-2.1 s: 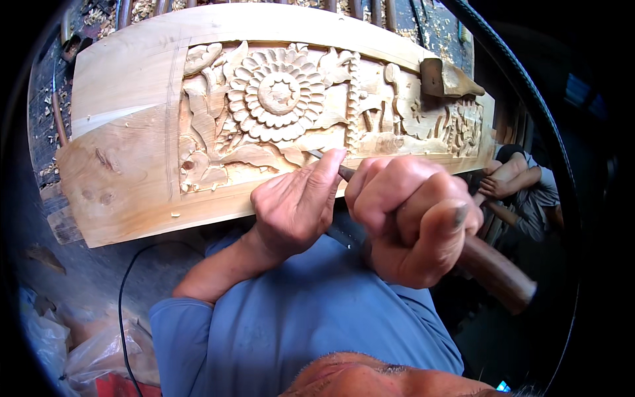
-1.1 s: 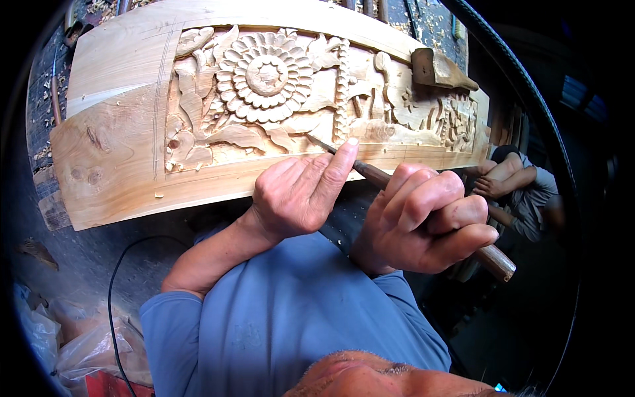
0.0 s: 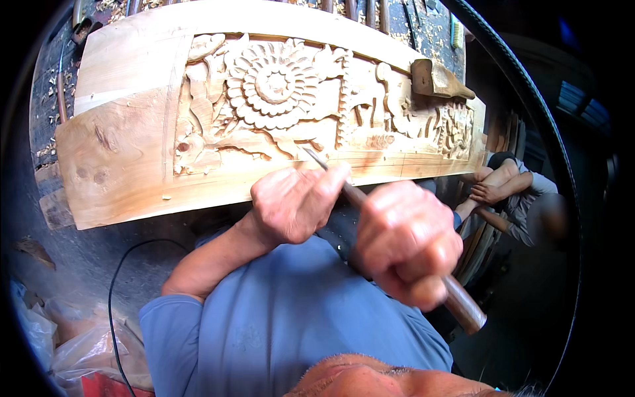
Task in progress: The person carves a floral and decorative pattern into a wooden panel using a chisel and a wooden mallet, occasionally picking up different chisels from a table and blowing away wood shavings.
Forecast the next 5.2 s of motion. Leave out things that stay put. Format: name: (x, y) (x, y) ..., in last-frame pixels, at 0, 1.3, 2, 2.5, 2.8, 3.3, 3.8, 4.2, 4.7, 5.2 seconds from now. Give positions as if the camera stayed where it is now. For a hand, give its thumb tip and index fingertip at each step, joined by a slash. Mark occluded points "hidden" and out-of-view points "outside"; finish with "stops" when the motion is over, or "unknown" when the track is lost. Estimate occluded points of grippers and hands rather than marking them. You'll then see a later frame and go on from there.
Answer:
flat chisel with wooden handle: (382, 223) (379, 209) (385, 213) (367, 224) (368, 221) (406, 187) (401, 181) (405, 180) (414, 162) (414, 140)
left hand: (331, 176)/(338, 155) (324, 176)/(333, 151) (326, 176)/(332, 155) (331, 198)/(347, 178) (331, 195)/(348, 176) (344, 167)/(352, 145) (342, 163)/(351, 140) (341, 164)/(349, 140) (345, 159)/(348, 131) (340, 152)/(339, 126)
right hand: (439, 295)/(402, 259) (455, 318)/(392, 250) (437, 240)/(395, 240) (389, 283)/(379, 224) (392, 279)/(384, 225) (495, 229)/(436, 213) unknown

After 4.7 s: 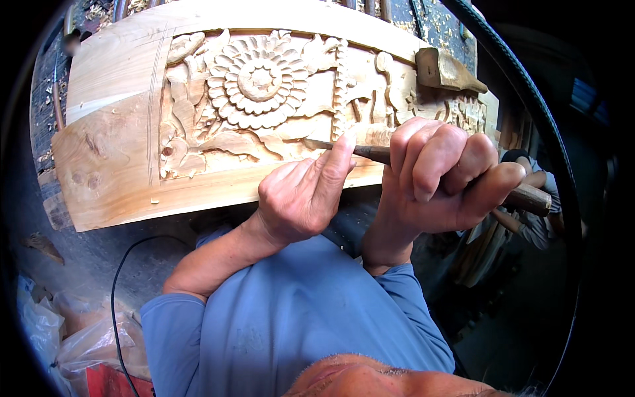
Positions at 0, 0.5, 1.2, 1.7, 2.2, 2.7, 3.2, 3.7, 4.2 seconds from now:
flat chisel with wooden handle: (417, 164) (418, 138) (362, 234) (323, 227) (298, 233) (324, 228) (302, 231) (351, 222) (335, 223)
left hand: (342, 158)/(344, 127) (339, 150)/(335, 122) (330, 202)/(343, 190) (302, 192)/(315, 180) (293, 191)/(301, 177) (305, 196)/(317, 183) (287, 190)/(301, 178) (307, 217)/(321, 205) (295, 209)/(313, 201)
right hand: (525, 183)/(454, 189) (487, 110)/(438, 151) (369, 268)/(366, 225) (320, 239)/(316, 227) (293, 250)/(291, 231) (317, 248)/(320, 224) (298, 251)/(296, 225) (356, 255)/(357, 224) (348, 251)/(341, 221)

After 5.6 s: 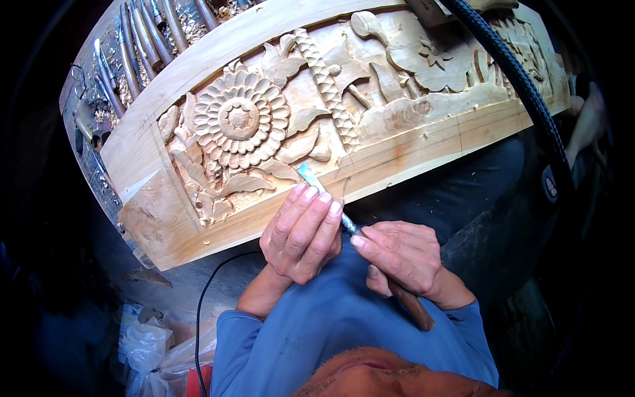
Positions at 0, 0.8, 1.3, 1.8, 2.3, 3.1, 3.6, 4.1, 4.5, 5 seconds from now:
flat chisel with wooden handle: (362, 240) (352, 236) (477, 185) (441, 166) (410, 193) (415, 163) (422, 159) (419, 160) (416, 166) (442, 170)
left hand: (328, 209)/(336, 203) (323, 205)/(327, 198) (300, 219)/(302, 217) (293, 190)/(286, 174) (351, 224)/(338, 203) (348, 191)/(354, 172) (354, 220)/(367, 205) (348, 204)/(361, 186) (347, 205)/(362, 189) (370, 291)/(394, 294)
right hand: (375, 254)/(360, 237) (359, 247)/(351, 232) (469, 222)/(482, 177) (453, 216)/(450, 164) (433, 203)/(413, 180) (440, 149)/(410, 150) (463, 148)/(428, 142) (445, 147)/(416, 146) (433, 152)/(403, 154) (471, 152)/(436, 154)

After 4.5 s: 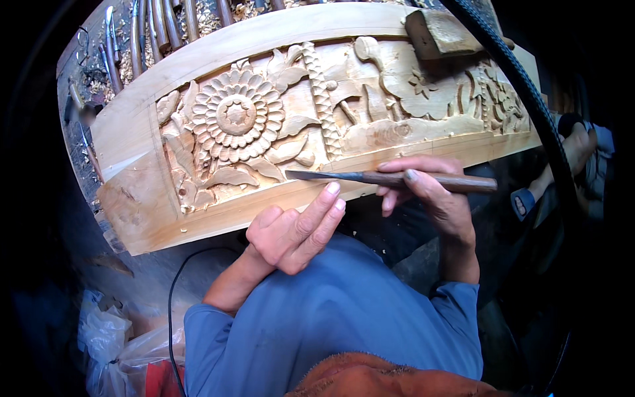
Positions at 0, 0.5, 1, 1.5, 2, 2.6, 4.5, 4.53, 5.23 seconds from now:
flat chisel with wooden handle: (389, 180) (412, 186) (430, 187) (143, 27) (82, 81) outside (466, 48) (466, 48) (473, 76)
left hand: (320, 209)/(337, 196) (337, 290)/(360, 293) (335, 282)/(328, 280) (218, 188)/(214, 193) (222, 185)/(218, 189) (206, 179)/(204, 177) (230, 182)/(222, 185) (229, 182)/(222, 185) (232, 190)/(227, 190)
right hand: (406, 169)/(378, 168) (440, 172)/(408, 172) (463, 188)/(419, 160) (98, 52)/(121, 39) (71, 103)/(88, 100) (151, 44)/(161, 15) (485, 37)/(465, 43) (484, 36)/(464, 43) (507, 51)/(479, 49)

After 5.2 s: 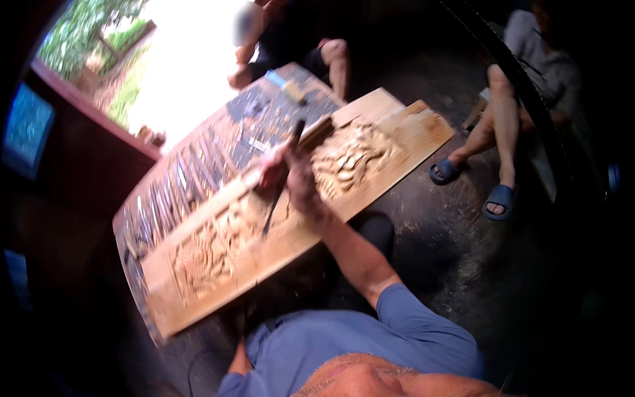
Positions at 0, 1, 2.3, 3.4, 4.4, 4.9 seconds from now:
flat chisel with wooden handle: (283, 179) (190, 245) (192, 248) stops
left hand: (243, 318)/(241, 318) (200, 261)/(198, 257) (205, 264)/(202, 259) stops
right hand: (291, 142)/(277, 160) (158, 206)/(161, 221) (164, 210)/(168, 227) (165, 209)/(169, 227) (168, 209)/(173, 228) (167, 214)/(174, 234)

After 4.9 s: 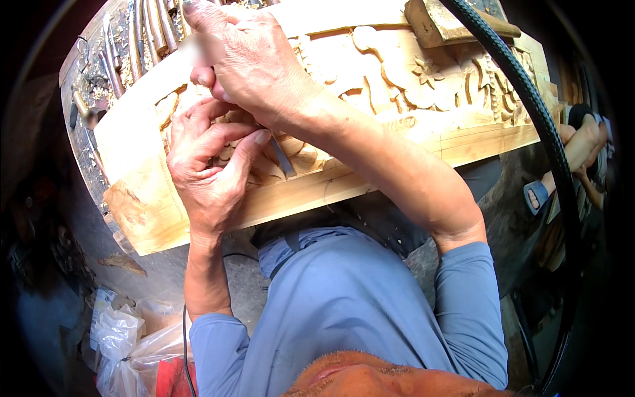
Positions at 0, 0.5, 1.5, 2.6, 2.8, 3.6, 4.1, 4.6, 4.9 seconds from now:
flat chisel with wooden handle: (248, 99) (273, 74) (256, 93) (253, 96) (254, 100) (476, 99) (488, 164) (420, 167) (397, 174)
left hand: (260, 139)/(255, 127) (241, 121)/(238, 111) (261, 136)/(256, 123) (258, 135)/(255, 125) (256, 137)/(252, 127) (199, 151)/(196, 143) (393, 237)/(405, 232) (366, 195)/(368, 176) (347, 188)/(353, 157)
right hand: (188, 12)/(193, 61) outside/(247, 17) outside/(206, 45) outside/(196, 37) outside/(193, 39) (489, 12)/(474, 42) (568, 146)/(495, 116) (428, 183)/(417, 157) (448, 208)/(407, 175)

